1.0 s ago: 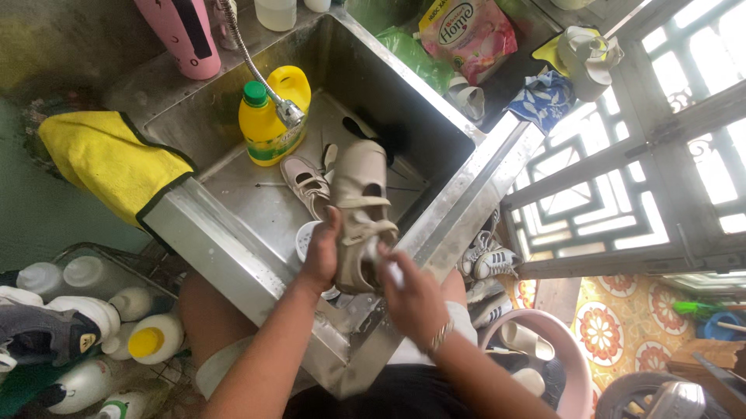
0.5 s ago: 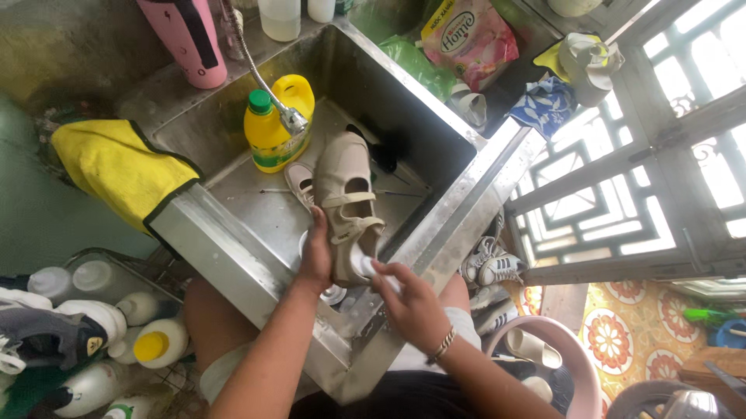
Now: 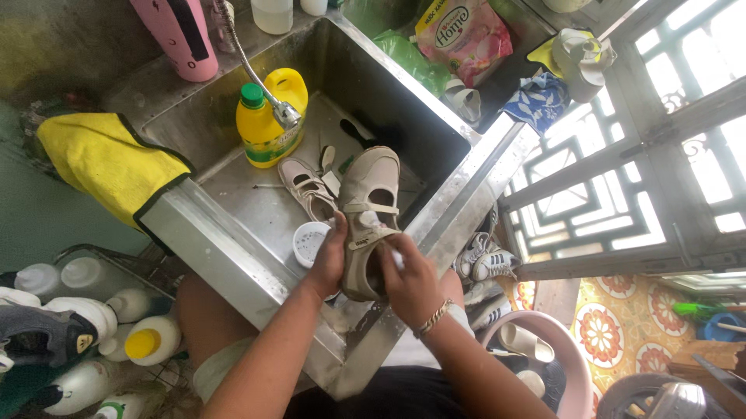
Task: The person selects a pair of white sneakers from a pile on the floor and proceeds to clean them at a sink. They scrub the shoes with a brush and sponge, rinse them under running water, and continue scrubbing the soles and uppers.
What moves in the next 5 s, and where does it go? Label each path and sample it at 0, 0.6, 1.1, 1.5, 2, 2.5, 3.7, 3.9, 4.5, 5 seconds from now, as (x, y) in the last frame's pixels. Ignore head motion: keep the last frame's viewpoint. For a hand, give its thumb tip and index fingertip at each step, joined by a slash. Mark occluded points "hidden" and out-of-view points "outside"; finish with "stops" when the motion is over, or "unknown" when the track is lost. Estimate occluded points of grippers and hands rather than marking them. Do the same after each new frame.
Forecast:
beige strap shoe: (368, 221) (364, 310) (350, 324) (345, 327) (349, 329) (353, 336) (281, 223) (323, 190) (362, 177) (349, 195)
white scrub brush: (385, 242) (363, 314) (337, 326) (343, 326) (351, 326) (347, 342) hidden hidden (334, 253) (334, 253)
small tap handle: hidden hidden hidden hidden hidden hidden hidden (244, 4) (270, 7) outside
left hand: (329, 209)/(368, 212) (376, 266)/(381, 296) (344, 366)/(342, 295) (348, 353)/(339, 302) (351, 354)/(345, 305) (352, 355)/(346, 310) (299, 265)/(271, 248) (342, 221)/(310, 208) (308, 22)/outside (313, 126)/(307, 133)
right hand: (388, 256)/(388, 249) (389, 325)/(379, 309) (354, 342)/(345, 325) (357, 339)/(350, 323) (369, 336)/(364, 324) (358, 357)/(347, 338) (334, 200)/(323, 206) (356, 161)/(332, 169) (363, 154)/(370, 148) (343, 166)/(345, 164)

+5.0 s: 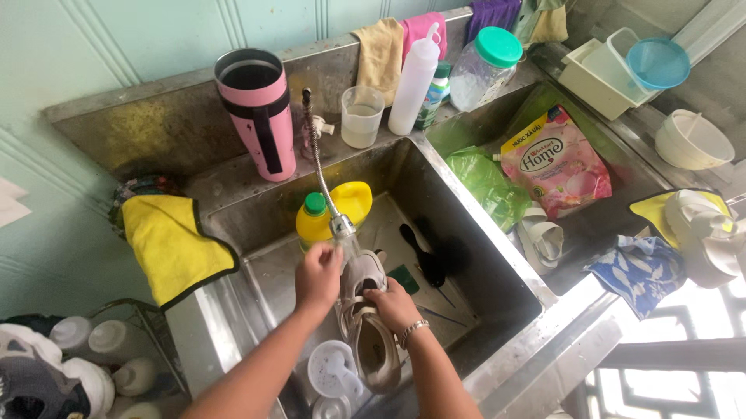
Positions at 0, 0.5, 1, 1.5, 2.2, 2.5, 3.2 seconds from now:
left hand: (346, 248)/(339, 250) (369, 261)/(351, 263) (354, 257)/(341, 249) (361, 252)/(336, 252) (351, 275)/(345, 240) (358, 279)/(331, 239) (344, 266)/(339, 242)
right hand: (370, 288)/(375, 281) (357, 292)/(362, 282) (355, 287)/(366, 293) (357, 283)/(366, 284) (359, 283)/(371, 276) (366, 285)/(372, 272) (362, 281)/(374, 277)

